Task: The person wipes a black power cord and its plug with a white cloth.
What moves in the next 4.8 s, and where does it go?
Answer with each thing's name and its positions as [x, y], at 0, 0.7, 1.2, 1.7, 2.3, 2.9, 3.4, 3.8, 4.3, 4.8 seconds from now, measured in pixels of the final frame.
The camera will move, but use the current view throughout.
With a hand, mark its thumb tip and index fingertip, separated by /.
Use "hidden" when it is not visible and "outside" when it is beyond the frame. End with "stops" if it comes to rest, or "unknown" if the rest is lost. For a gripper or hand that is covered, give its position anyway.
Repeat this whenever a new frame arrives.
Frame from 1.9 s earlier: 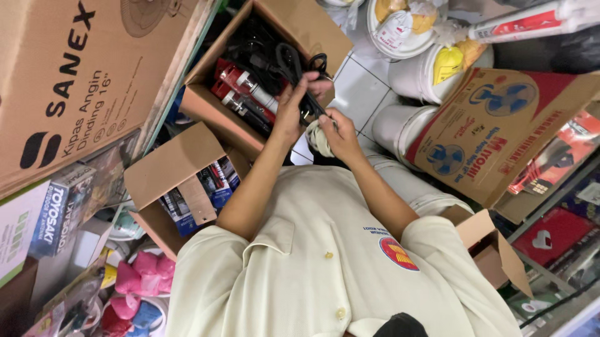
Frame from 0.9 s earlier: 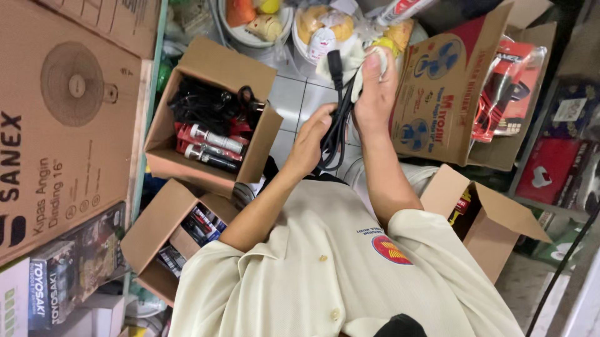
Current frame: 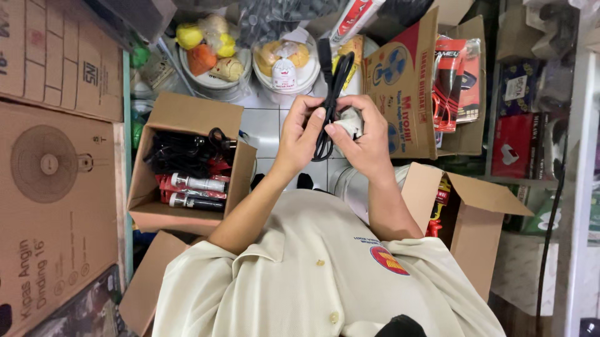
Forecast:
black power cord: [331, 105] [338, 119] [334, 128] [315, 116] [332, 113] [326, 107] [313, 107] [310, 97] [314, 102] [320, 103]
white cloth: [349, 124] [365, 80] [372, 83] [353, 93] [366, 108] [370, 101] [396, 83] [344, 122] [345, 126] [349, 123]
left hand: [322, 110]/[325, 104] [338, 124]/[340, 116] [333, 123]/[343, 127] [326, 117]/[326, 121] [329, 124]/[327, 117] [328, 121]/[325, 122] [311, 103]/[328, 103] [307, 98]/[319, 81] [315, 109]/[326, 85] [320, 115]/[330, 92]
right hand: [329, 125]/[340, 104] [352, 101]/[379, 69] [389, 96]/[403, 70] [337, 106]/[350, 84] [373, 98]/[367, 93] [365, 118]/[371, 99] [417, 87]/[411, 86] [331, 127]/[333, 105] [324, 124]/[330, 108] [329, 116]/[333, 105]

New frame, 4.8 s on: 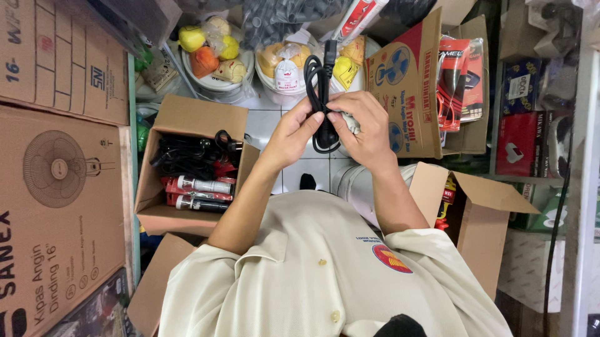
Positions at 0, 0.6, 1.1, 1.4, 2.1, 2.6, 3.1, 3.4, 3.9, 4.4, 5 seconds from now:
black power cord: [321, 103] [322, 103] [322, 106] [305, 93] [299, 95] [297, 101] [296, 100] [291, 88] [305, 97] [302, 93] [300, 87]
white cloth: [350, 122] [350, 121] [362, 113] [369, 108] [322, 121] [326, 112] [349, 119] [324, 115] [347, 109] [339, 98] [340, 101]
left hand: [321, 115]/[331, 92] [323, 115]/[316, 92] [320, 112]/[318, 97] [305, 98]/[303, 86] [305, 101]/[299, 84] [297, 92]/[292, 82] [291, 95]/[276, 79] [296, 96]/[281, 78] [295, 84]/[313, 87] [302, 87]/[312, 85] [318, 90]/[315, 75]
right hand: [330, 115]/[333, 104] [332, 111]/[334, 105] [328, 112]/[331, 107] [388, 105]/[388, 88] [319, 132]/[320, 105] [337, 140]/[333, 123] [340, 124]/[353, 113] [318, 132]/[321, 110] [351, 109]/[351, 100] [347, 102]/[345, 98] [342, 111]/[340, 100]

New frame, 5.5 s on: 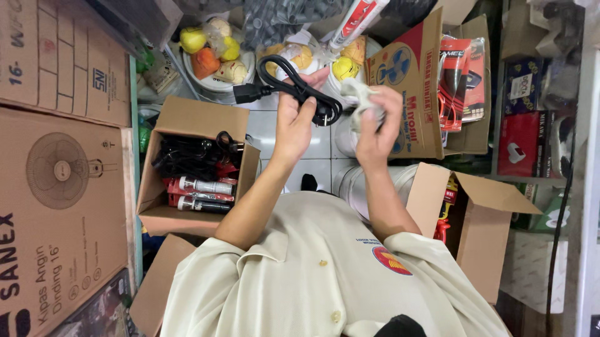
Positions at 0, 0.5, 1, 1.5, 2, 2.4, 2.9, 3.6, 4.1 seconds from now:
black power cord: [301, 91] [300, 97] [306, 107] [296, 99] [329, 129] [325, 128] [337, 139] [334, 131] [372, 81]
white cloth: [360, 105] [332, 118] [336, 118] [331, 115] [351, 113] [350, 94] [359, 82] [372, 98] [398, 95]
left hand: [315, 99]/[314, 78] [314, 107]/[322, 84] [322, 114]/[321, 98] [306, 108]/[303, 88] [340, 123]/[343, 127] [334, 124]/[338, 127] [336, 133]/[339, 149] [327, 109]/[346, 131] [362, 85]/[358, 47]
right hand: [359, 106]/[365, 94] [326, 118]/[329, 109] [332, 124]/[336, 103] [331, 128]/[332, 117] [348, 109]/[350, 88] [371, 103]/[368, 88] [386, 90]/[369, 78] [402, 85]/[385, 90] [377, 110]/[412, 29]

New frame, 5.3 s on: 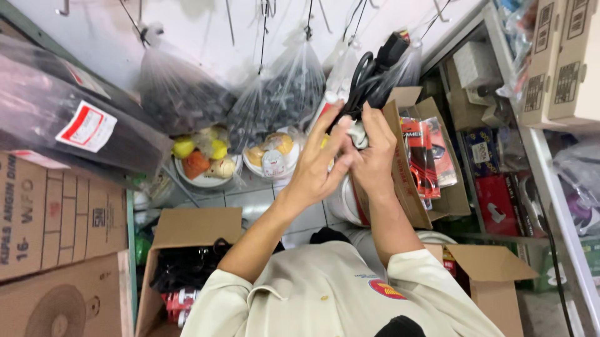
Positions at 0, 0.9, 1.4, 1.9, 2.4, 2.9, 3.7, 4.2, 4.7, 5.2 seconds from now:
black power cord: [363, 89] outside outside outside outside outside outside outside outside outside
white cloth: [355, 133] outside outside outside outside outside outside outside outside outside
left hand: [351, 153]/[346, 116] outside outside outside outside outside outside outside outside outside
right hand: [339, 133]/[360, 105] outside outside outside outside outside outside outside outside outside

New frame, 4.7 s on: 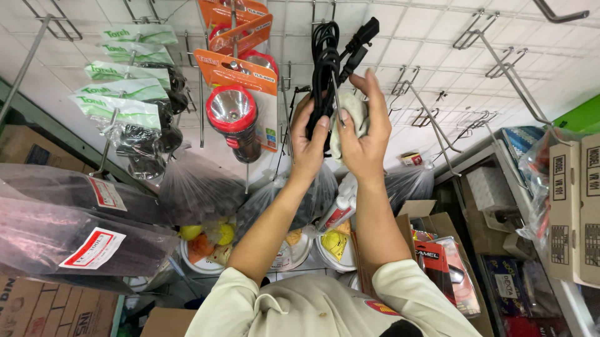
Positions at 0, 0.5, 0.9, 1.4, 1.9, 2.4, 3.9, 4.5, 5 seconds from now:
black power cord: [322, 95] [307, 93] [307, 93] [307, 93] hidden hidden hidden hidden hidden
white cloth: [348, 118] [336, 161] [331, 212] [298, 285] outside outside outside outside outside
black power cord: hidden hidden hidden outside outside outside outside outside [226, 334]
black power cord: [323, 51] [308, 64] [308, 64] hidden hidden hidden hidden hidden hidden
left hand: [325, 119]/[321, 95] [309, 160]/[295, 138] [325, 225]/[324, 190] [294, 286]/[292, 274] outside outside outside outside outside
right hand: [345, 114]/[364, 78] [337, 152]/[340, 137] [341, 232]/[330, 206] [308, 294]/[309, 249] outside outside outside outside outside

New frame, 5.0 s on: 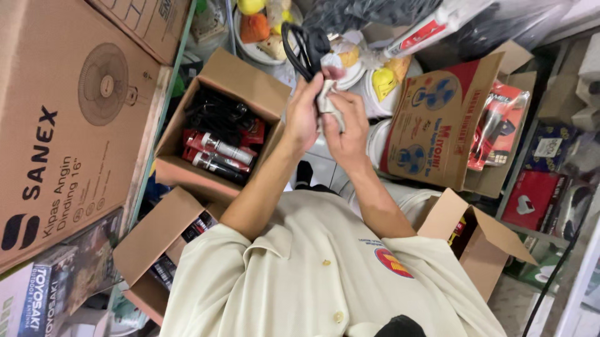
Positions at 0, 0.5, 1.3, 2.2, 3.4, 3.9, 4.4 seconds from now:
white cloth: [329, 105] [364, 119] [350, 117] [454, 72] [388, 104] [379, 110] [397, 94]
black power cord: [307, 58] [332, 87] [328, 72] [346, 104] [321, 98] [330, 101] [356, 103]
left hand: [319, 77]/[329, 72] [346, 99]/[349, 93] [344, 90]/[351, 83] [349, 128]/[351, 115] [339, 100]/[349, 94] [354, 109]/[352, 113] [364, 122]/[363, 113]
right hand: [327, 112]/[332, 94] [374, 99]/[359, 108] [361, 115]/[350, 114] [464, 74]/[456, 59] [386, 119]/[379, 101] [405, 108]/[393, 96] [387, 105]/[395, 93]

